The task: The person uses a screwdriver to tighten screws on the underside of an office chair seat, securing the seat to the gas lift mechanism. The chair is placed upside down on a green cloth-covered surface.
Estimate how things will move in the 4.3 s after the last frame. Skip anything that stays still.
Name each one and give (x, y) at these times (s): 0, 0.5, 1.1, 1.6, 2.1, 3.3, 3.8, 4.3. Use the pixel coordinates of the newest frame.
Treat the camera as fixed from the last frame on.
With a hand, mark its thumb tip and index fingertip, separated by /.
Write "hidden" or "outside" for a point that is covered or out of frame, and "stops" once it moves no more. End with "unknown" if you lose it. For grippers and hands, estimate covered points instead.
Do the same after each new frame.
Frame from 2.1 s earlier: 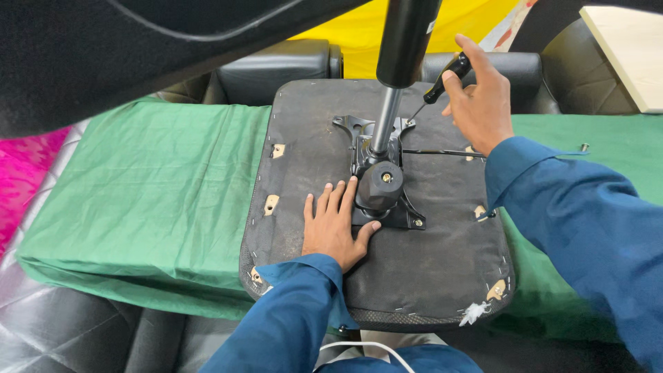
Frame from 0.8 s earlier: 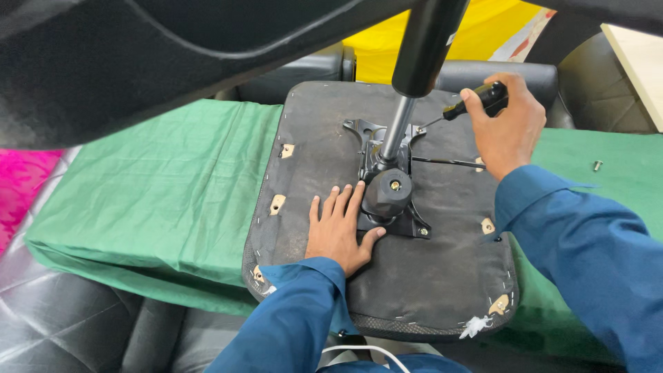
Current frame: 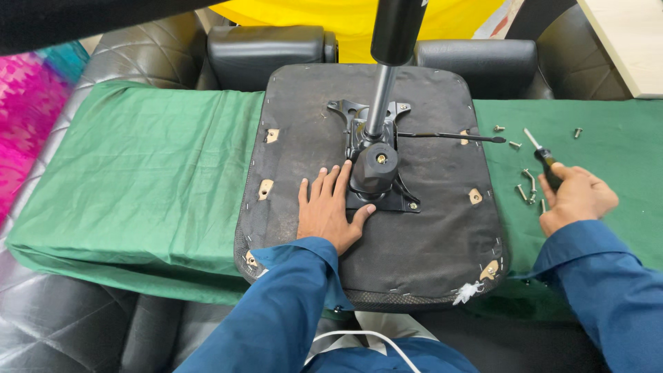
black-handled screwdriver: (546, 162) (500, 190) stops
small silver screw: (521, 192) (521, 192) (522, 182) (522, 174) (502, 133) hidden hidden (472, 134)
right hand: (559, 166)/(572, 168) (511, 198)/(520, 199) (518, 197)/(518, 182) (527, 169)/(525, 160) (508, 133)/(514, 126) (472, 130)/(484, 124) (466, 130)/(486, 130) (522, 134)/(529, 140)

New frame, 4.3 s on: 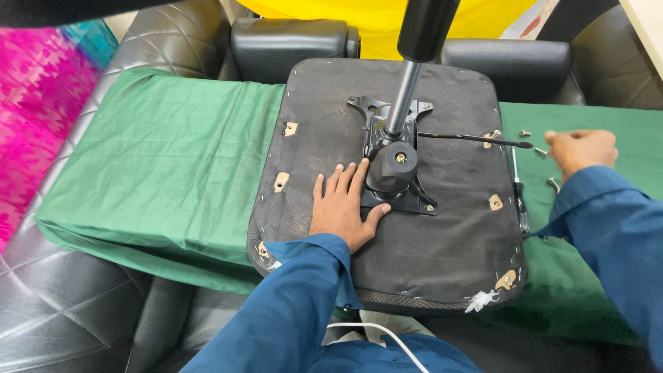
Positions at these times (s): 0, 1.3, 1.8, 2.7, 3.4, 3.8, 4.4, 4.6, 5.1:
black-handled screwdriver: (519, 192) (607, 93) (571, 90) (549, 84) (549, 88) (551, 89) (545, 92) (547, 88) (550, 83)
right hand: (546, 138)/(554, 145) (642, 81)/outside (582, 77)/(628, 44) (563, 70)/(587, 25) (561, 54)/(579, 26) (569, 59)/(583, 29) (562, 59)/(579, 31) (564, 65)/(576, 30) (570, 58)/(576, 28)

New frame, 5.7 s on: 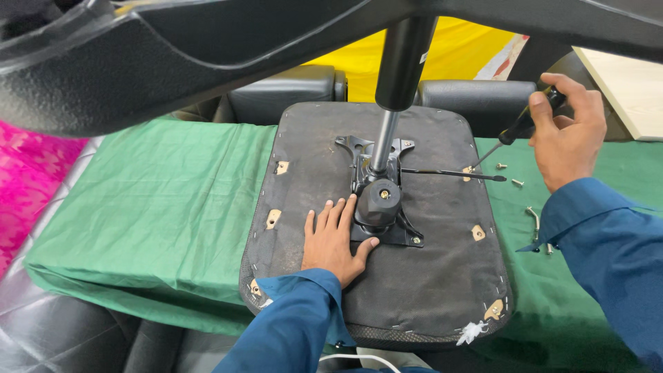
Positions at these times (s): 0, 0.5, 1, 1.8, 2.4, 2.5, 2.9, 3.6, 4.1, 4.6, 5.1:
black-handled screwdriver: (518, 126) (511, 123) (512, 122) (517, 122) (509, 119) (507, 119) (513, 118) (508, 119) (503, 114) (507, 120) (517, 124)
right hand: (535, 98)/(545, 73) (527, 100)/(535, 71) (536, 98)/(542, 68) (543, 92)/(543, 68) (532, 93)/(532, 64) (526, 93)/(530, 66) (536, 91)/(542, 63) (528, 90)/(531, 67) (521, 81)/(523, 53) (514, 86)/(524, 68) (524, 98)/(540, 79)

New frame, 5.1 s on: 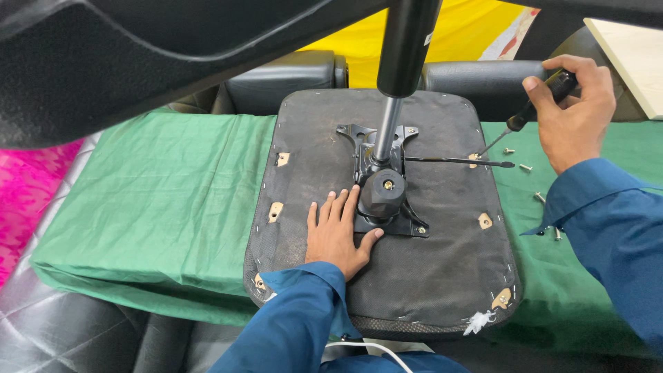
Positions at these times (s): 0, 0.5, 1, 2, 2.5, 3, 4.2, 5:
right hand: (534, 86)/(550, 65) (539, 76)/(551, 55) (537, 75)/(547, 54) (539, 82)/(545, 53) (551, 78)/(551, 53) (551, 79)/(552, 50) (534, 86)/(547, 57) (547, 84)/(553, 56)

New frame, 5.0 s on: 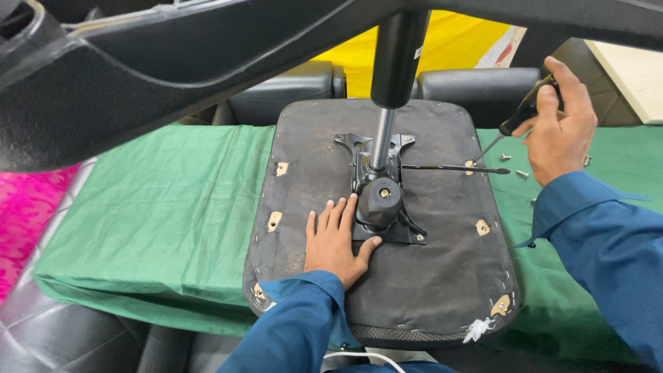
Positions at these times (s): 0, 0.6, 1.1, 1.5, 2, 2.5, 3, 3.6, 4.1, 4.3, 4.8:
right hand: (542, 90)/(546, 63) (534, 88)/(538, 60) (536, 90)/(537, 66) (534, 93)/(533, 66) (539, 98)/(541, 72) (525, 96)/(532, 70) (522, 90)/(527, 69) (527, 86)/(534, 66) (530, 83)/(535, 67) (540, 90)/(543, 64) (536, 97)/(544, 66)

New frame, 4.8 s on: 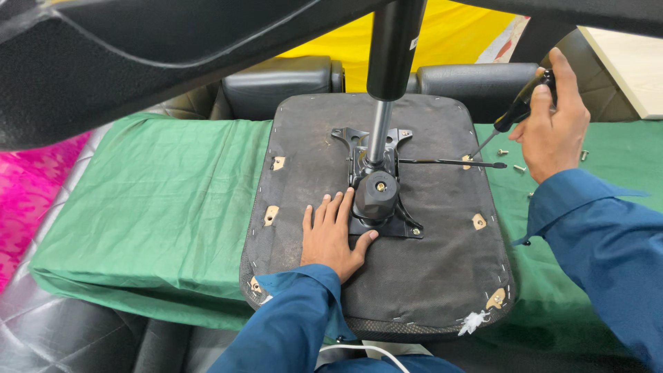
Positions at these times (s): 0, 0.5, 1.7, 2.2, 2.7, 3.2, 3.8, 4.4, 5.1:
right hand: (536, 91)/(545, 60) (532, 94)/(538, 62) (532, 84)/(531, 64) (532, 85)/(534, 64) (538, 87)/(534, 71) (537, 90)/(541, 68) (532, 88)/(527, 67) (522, 84)/(523, 67) (543, 86)/(540, 66)

